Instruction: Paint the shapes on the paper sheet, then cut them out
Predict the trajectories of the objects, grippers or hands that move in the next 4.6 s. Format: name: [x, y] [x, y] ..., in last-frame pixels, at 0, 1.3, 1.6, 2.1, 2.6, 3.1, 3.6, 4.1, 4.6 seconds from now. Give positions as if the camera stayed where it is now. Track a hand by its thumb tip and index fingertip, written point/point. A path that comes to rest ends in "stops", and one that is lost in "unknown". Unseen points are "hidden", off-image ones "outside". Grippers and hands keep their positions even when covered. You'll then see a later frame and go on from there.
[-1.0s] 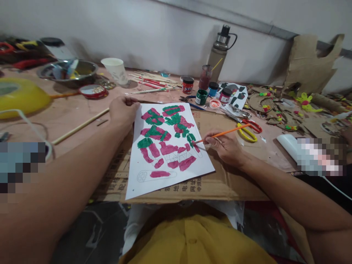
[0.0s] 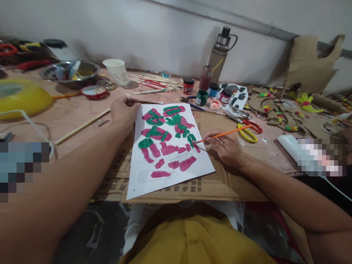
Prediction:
orange paintbrush: [223, 134] [228, 140] [229, 142] [237, 91] [215, 85] [231, 123] [224, 132] [225, 134] [226, 135]
right hand: [204, 139]/[200, 143] [208, 145]/[205, 152] [211, 146]/[209, 152] [221, 88]/[217, 97] [205, 85]/[206, 92] [213, 125]/[209, 132] [208, 135]/[203, 141] [210, 137]/[206, 145] [210, 140]/[207, 146]

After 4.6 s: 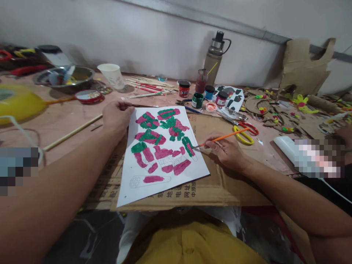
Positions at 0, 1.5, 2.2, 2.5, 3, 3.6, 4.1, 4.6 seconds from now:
orange paintbrush: [221, 138] [217, 130] [216, 132] [217, 132] [217, 132] [219, 135] stops
right hand: [204, 143]/[201, 149] [199, 135]/[196, 141] [200, 136]/[197, 142] [201, 137]/[198, 141] [201, 136]/[198, 141] [200, 141]/[197, 145] stops

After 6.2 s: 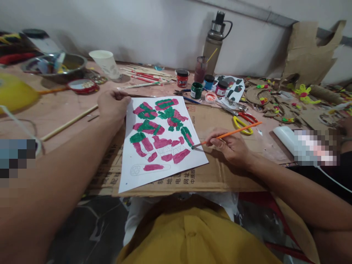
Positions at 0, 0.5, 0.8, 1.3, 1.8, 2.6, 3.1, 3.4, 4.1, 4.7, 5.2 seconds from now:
orange paintbrush: [226, 135] [227, 133] [227, 133] [230, 135] [230, 134] [231, 145] [232, 144] [222, 139] [237, 123] [211, 76] [228, 76]
right hand: [209, 140]/[206, 147] [210, 139]/[206, 144] [210, 139]/[206, 144] [212, 140]/[208, 145] [213, 139]/[209, 144] [208, 148]/[204, 153] [209, 146]/[204, 151] [204, 139]/[200, 144] [213, 124]/[209, 130] [202, 76]/[201, 83] [211, 75]/[209, 85]

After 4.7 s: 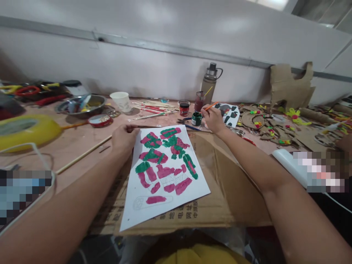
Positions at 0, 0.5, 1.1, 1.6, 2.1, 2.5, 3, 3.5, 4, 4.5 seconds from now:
orange paintbrush: [208, 108] [222, 110] [218, 156] [217, 155] [220, 160] [219, 162] [220, 162] [220, 162] [221, 165] [228, 165]
right hand: [200, 108]/[200, 114] [208, 110]/[207, 116] [201, 158]/[197, 163] [201, 158]/[197, 162] [202, 163]/[197, 166] [201, 166]/[197, 170] [201, 166]/[197, 170] [202, 165]/[197, 169] [203, 169]/[200, 174] [209, 169]/[205, 172]

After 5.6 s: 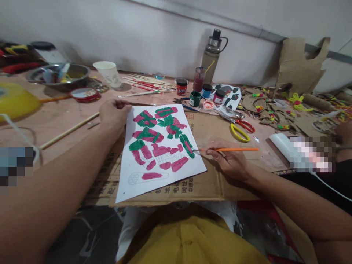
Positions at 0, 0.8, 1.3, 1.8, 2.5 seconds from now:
orange paintbrush: [225, 150] [224, 152] [226, 150] [219, 145] [216, 137]
right hand: [205, 151]/[200, 155] [204, 153]/[199, 157] [206, 149]/[199, 151] [201, 147]/[197, 150] [196, 141]/[192, 145]

